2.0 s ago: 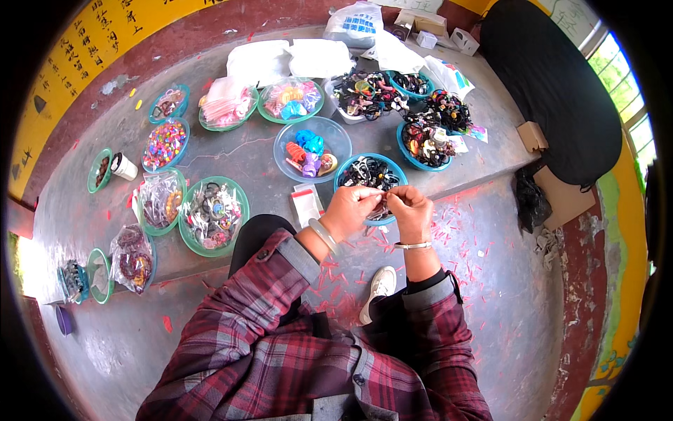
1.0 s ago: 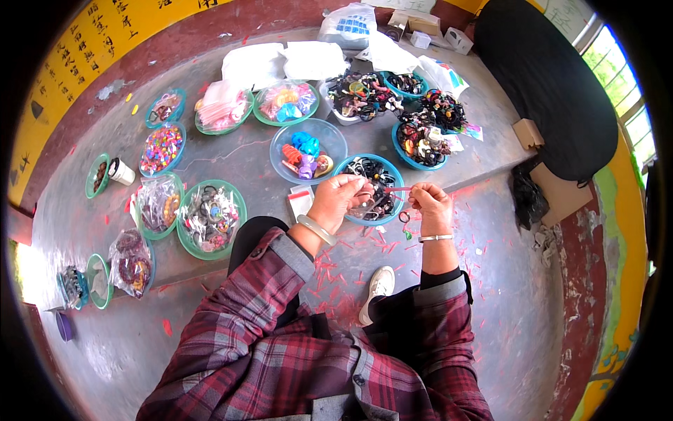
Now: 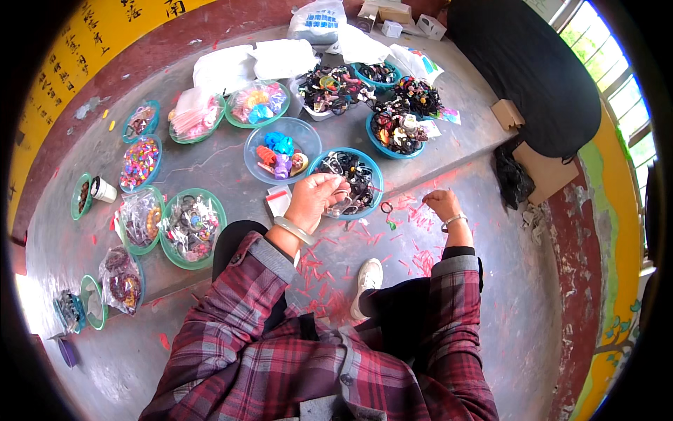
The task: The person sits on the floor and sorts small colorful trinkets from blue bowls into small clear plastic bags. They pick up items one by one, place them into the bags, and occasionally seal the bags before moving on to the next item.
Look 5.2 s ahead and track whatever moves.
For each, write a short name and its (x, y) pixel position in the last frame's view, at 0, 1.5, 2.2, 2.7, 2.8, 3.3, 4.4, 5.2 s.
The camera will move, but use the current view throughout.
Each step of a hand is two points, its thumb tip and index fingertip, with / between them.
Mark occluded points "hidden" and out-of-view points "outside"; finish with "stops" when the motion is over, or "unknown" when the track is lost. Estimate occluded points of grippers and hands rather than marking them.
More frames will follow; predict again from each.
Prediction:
right hand: (428, 202)/(426, 198) (431, 195)/(425, 188) (429, 191)/(426, 187) (424, 203)/(426, 185) (424, 203)/(426, 186) (429, 201)/(426, 192) (362, 196)/(361, 192) (366, 192)/(365, 192)

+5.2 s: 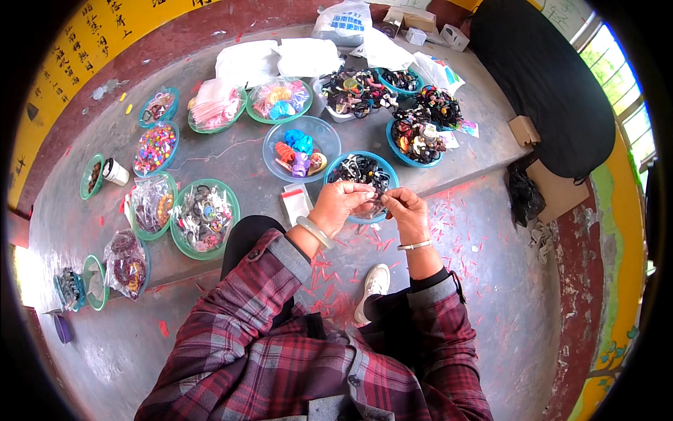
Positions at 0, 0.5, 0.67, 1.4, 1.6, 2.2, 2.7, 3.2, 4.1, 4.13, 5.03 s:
clear plastic bag with hair tie: (368, 205) (371, 209) (371, 209) (371, 209) (370, 207) (370, 207) (374, 205) (376, 212) (376, 217) (376, 217) (213, 187)
left hand: (368, 193)/(373, 192) (365, 190)/(373, 190) (365, 192)/(374, 190) (366, 191)/(373, 192) (365, 189)/(372, 191) (367, 190)/(375, 192) (368, 189)/(373, 184) (372, 208)/(373, 205) (367, 191)/(374, 197) (367, 190)/(374, 196) (196, 187)/(200, 182)
right hand: (385, 198)/(384, 198) (388, 198)/(386, 192) (389, 199)/(386, 193) (389, 202)/(383, 198) (393, 201)/(388, 191) (385, 199)/(385, 194) (393, 196)/(393, 194) (386, 208)/(386, 204) (397, 192)/(392, 196) stops

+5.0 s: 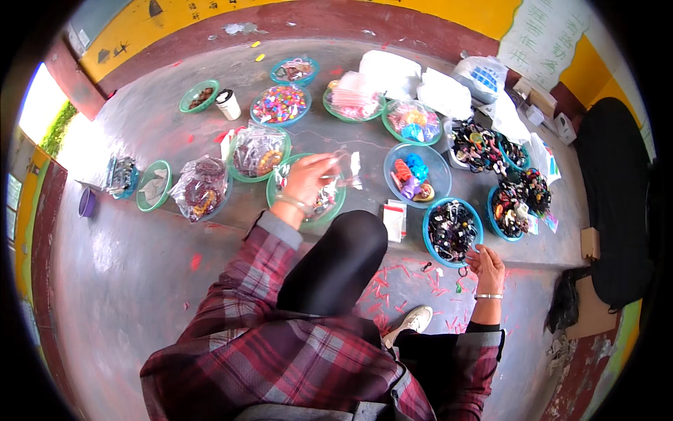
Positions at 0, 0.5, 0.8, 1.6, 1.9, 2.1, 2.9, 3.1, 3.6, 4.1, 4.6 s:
clear plastic bag with hair tie: (346, 168) (298, 183) hidden hidden hidden hidden hidden hidden hidden hidden hidden
clear plastic bag with red strip: hidden hidden hidden (387, 222) (387, 224) (386, 224) (459, 248) stops
clear plastic bag with red strip: hidden hidden hidden (386, 224) (387, 226) (385, 226) (458, 250) stops
left hand: (331, 160)/(334, 158) (286, 177)/(285, 176) (313, 130)/(316, 134) (381, 226)/(375, 223) (383, 226)/(377, 225) (385, 225)/(381, 223) (464, 244)/(467, 242) stops
right hand: (484, 250)/(478, 247) (465, 251)/(461, 249) (490, 245)/(483, 249) (496, 247)/(487, 253) (492, 245)/(483, 252) (488, 242)/(479, 249) (476, 244)/(475, 247) (476, 245)/(476, 247) (478, 247)/(480, 250) (470, 247)/(475, 244) (476, 244)/(476, 242)

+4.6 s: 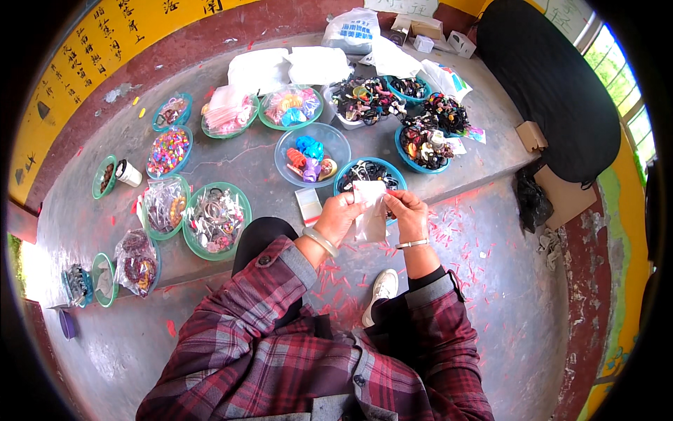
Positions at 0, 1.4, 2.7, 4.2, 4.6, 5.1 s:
clear plastic bag with red strip: (372, 210) (406, 185) (379, 199) (379, 195) stops
clear plastic bag with red strip: (369, 213) (363, 215) (308, 199) stops
left hand: (368, 203)/(373, 202) (360, 211)/(358, 211) (377, 200)/(379, 204) (377, 197)/(379, 196) stops
right hand: (388, 197)/(387, 195) (429, 183)/(426, 184) (397, 197)/(392, 203) (384, 204)/(385, 207) (385, 204)/(383, 204) (388, 201)/(386, 200)

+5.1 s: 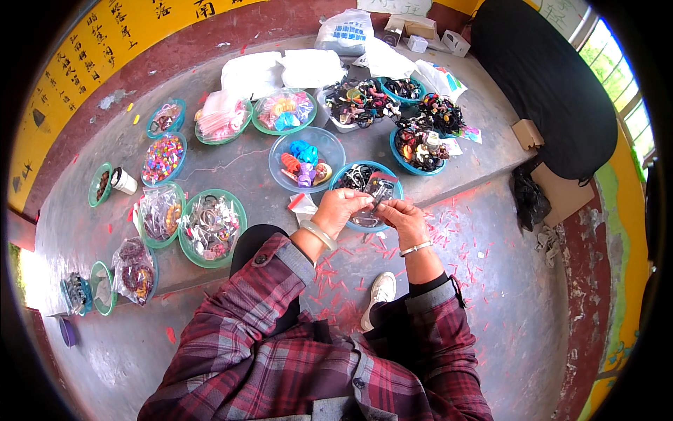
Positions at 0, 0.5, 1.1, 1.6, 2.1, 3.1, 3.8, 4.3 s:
clear plastic bag with red strip: (376, 197) (374, 196) (375, 194) (375, 199) (379, 210) (371, 215) (367, 218) (372, 213)
left hand: (368, 198)/(372, 198) (367, 200)/(369, 199) (368, 197)/(374, 196) (368, 203)/(371, 204) (372, 218)/(374, 212) (364, 227)/(370, 217) (364, 220)/(370, 209) (369, 214)/(375, 207)
right hand: (383, 206)/(381, 205) (381, 209)/(379, 208) (380, 209)/(380, 206) (394, 204)/(397, 191) (388, 210)/(389, 205) (380, 219)/(376, 215) (375, 226)/(370, 218) (382, 214)/(378, 205)

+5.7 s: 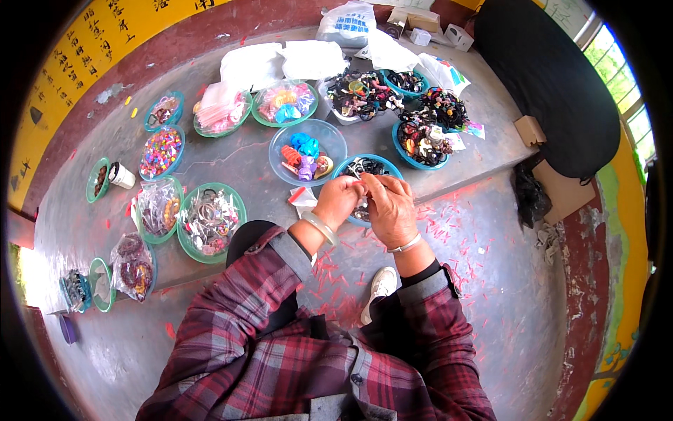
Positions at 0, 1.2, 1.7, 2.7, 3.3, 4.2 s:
clear plastic bag with red strip: (362, 198) (348, 171) (347, 171) (378, 204) (377, 203) (378, 195)
dark hair tie: hidden hidden (387, 180) (381, 193) (378, 201) (376, 200)
left hand: (362, 186)/(365, 195) (339, 160)/(346, 163) (341, 159)/(349, 162) (377, 195)/(377, 197) (379, 190)/(385, 193) (374, 176)/(386, 178)
right hand: (374, 197)/(367, 176) (370, 198)/(366, 188) (390, 177)/(389, 174) (393, 192)/(390, 185) (389, 193)/(387, 185) (401, 188)/(394, 175)

